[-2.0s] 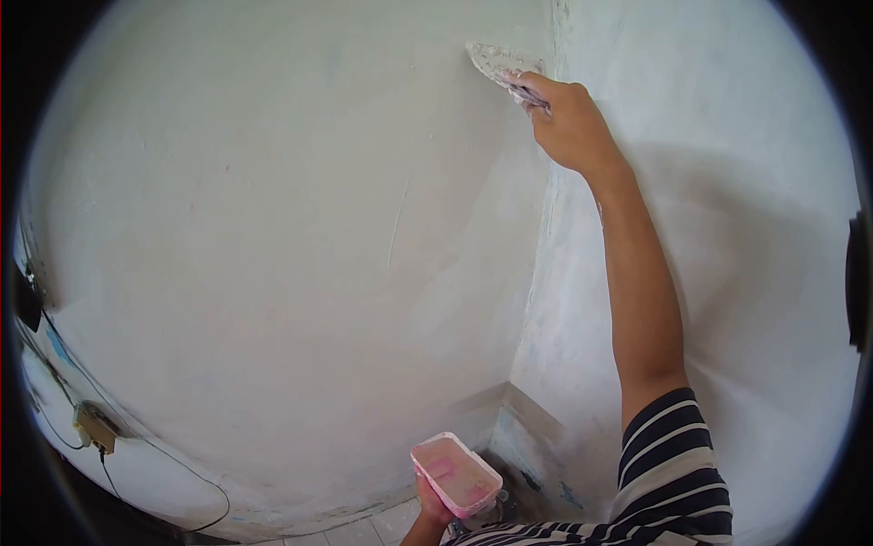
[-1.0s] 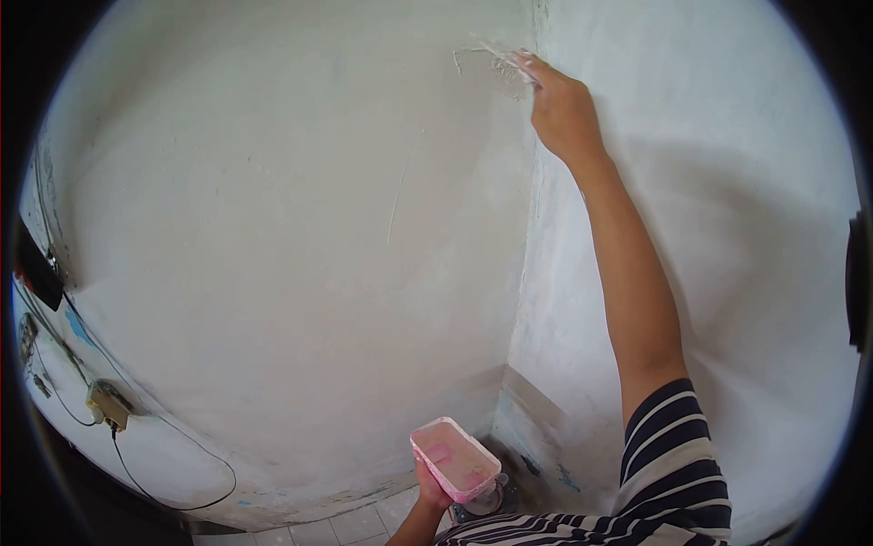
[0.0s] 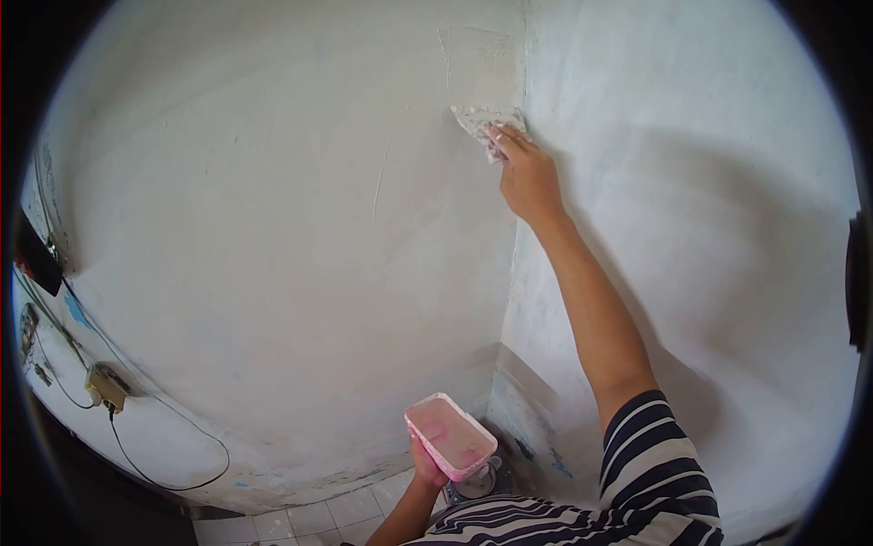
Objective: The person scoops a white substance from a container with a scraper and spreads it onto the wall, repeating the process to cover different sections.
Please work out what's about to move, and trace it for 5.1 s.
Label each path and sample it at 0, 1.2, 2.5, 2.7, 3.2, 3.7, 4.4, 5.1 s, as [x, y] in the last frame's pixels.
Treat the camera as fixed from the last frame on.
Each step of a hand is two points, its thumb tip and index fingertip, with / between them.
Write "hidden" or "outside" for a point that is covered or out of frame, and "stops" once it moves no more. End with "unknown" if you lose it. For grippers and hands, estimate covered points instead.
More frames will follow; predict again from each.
putty scraper: [488, 127] [482, 98] [493, 141] [498, 155] [506, 211] [517, 216] [513, 175] [507, 227]
right hand: [511, 154]/[488, 127] [510, 123]/[479, 99] [508, 171]/[487, 143] [518, 186]/[499, 158] [518, 238]/[503, 213] [527, 244]/[515, 221] [530, 202]/[515, 173] [523, 248]/[512, 225]

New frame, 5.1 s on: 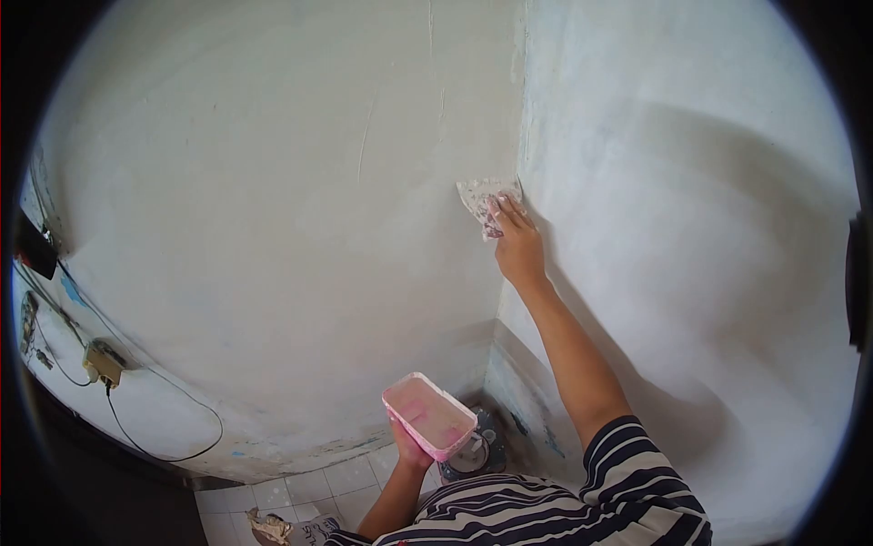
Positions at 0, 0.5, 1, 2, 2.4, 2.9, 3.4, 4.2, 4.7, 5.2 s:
putty scraper: [488, 201] [484, 193] outside [494, 196] [529, 56] [481, 249] [464, 205] [451, 378] [403, 394] [397, 421]
pink plastic container: [428, 416] [430, 414] [429, 415] [429, 414] [430, 414] [430, 413] [427, 413] [415, 407] [383, 403] [373, 403]
left hand: [388, 407]/[418, 391] [388, 408]/[416, 387] [387, 413]/[416, 392] [388, 410]/[417, 390] [388, 408]/[417, 389] [388, 408]/[415, 387] [388, 408]/[410, 387] [384, 414]/[393, 395] [379, 431]/[365, 404] [375, 425]/[350, 410]
right hand: [507, 225]/[493, 198] [497, 221]/[484, 197] [484, 10]/outside [508, 228]/[489, 202] [552, 87]/[534, 54] [498, 277]/[483, 258] [479, 232]/[464, 216] [465, 379]/[460, 370] [428, 410]/[417, 398] [424, 427]/[405, 417]

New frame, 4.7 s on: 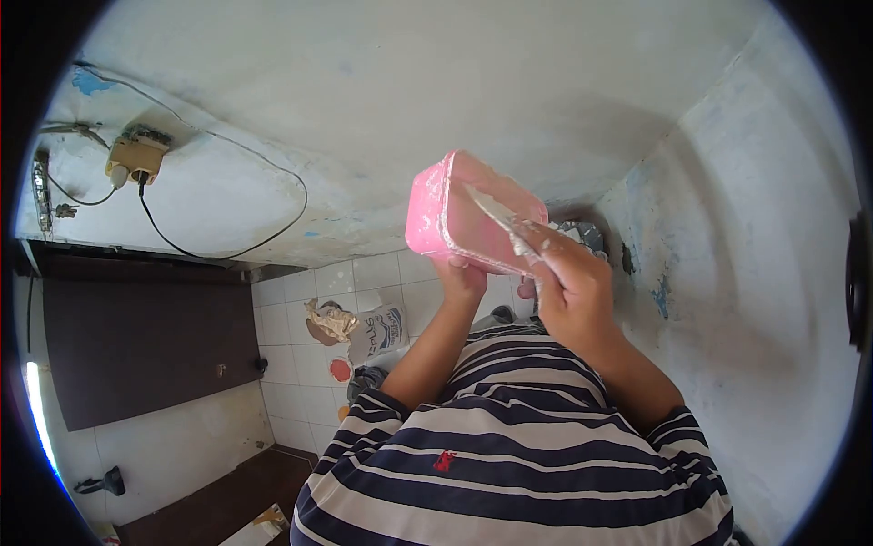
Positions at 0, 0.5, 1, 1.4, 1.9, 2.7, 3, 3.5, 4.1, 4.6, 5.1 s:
putty scraper: [502, 218] [469, 263] [466, 282] [456, 238] [382, 277] [442, 272] [453, 271] [466, 273] [713, 57] hidden hidden
pink plastic container: [472, 214] [455, 210] [442, 215] hidden hidden [431, 254] [443, 264] [445, 272] [449, 277] [447, 280] [492, 246]
left hand: [444, 259]/[447, 207] [439, 249]/[419, 209] [394, 253]/[413, 206] unknown
right hand: [533, 264]/[523, 236] [511, 292]/[485, 263] [514, 323]/[490, 295] [497, 262]/[480, 238] [414, 293]/[398, 277] [452, 272]/[454, 247] [467, 267]/[462, 248] [493, 260]/[483, 244] [748, 94]/[737, 59] unknown

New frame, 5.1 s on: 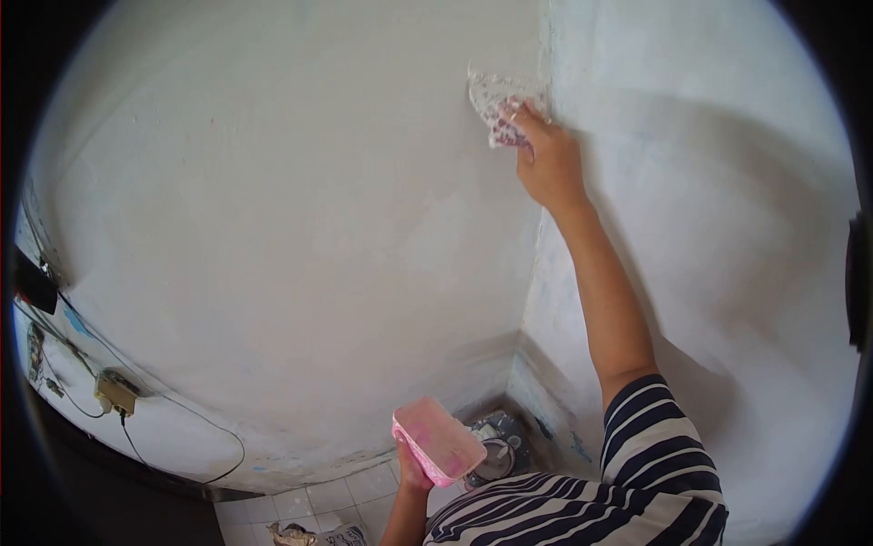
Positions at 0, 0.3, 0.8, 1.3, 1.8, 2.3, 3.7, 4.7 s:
putty scraper: [505, 104] [492, 167] [491, 159] [498, 125] [498, 112] [507, 126] [507, 176] [533, 214]
pink plastic container: [438, 441] [450, 431] [454, 426] [459, 422] [463, 416] [465, 415] [461, 423] [458, 420]
left hand: [393, 432]/[426, 413] [407, 421]/[438, 403] unknown
right hand: [530, 145]/[503, 110] [515, 197]/[491, 169] [508, 193]/[488, 163] [524, 157]/[501, 125] [523, 141]/[501, 118] [531, 157]/[506, 129] [521, 203]/[507, 173] [543, 242]/[536, 210]

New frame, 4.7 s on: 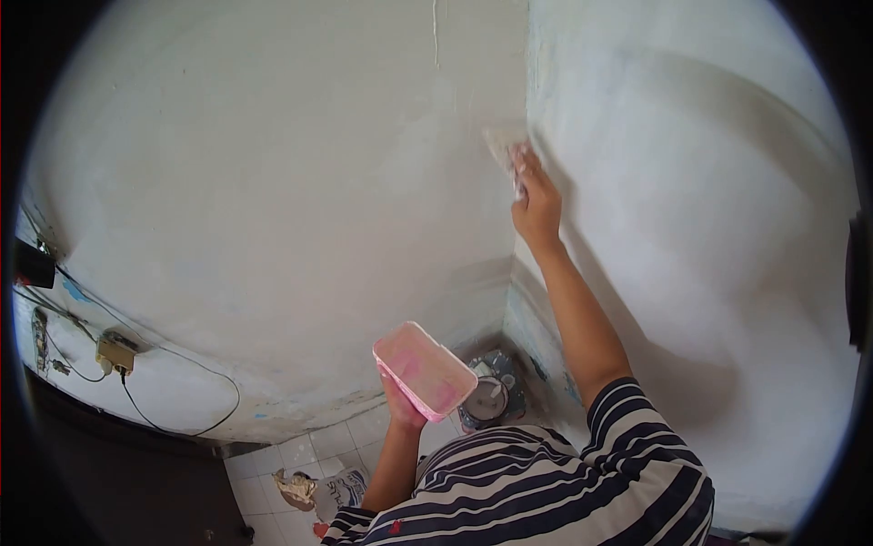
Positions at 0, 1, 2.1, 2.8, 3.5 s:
putty scraper: [509, 152] [496, 77] [482, 45] [487, 41] [483, 81]
right hand: [522, 183]/[511, 147] [503, 102]/[497, 69] [506, 75]/[483, 36] [511, 71]/[490, 35] [509, 108]/[492, 80]

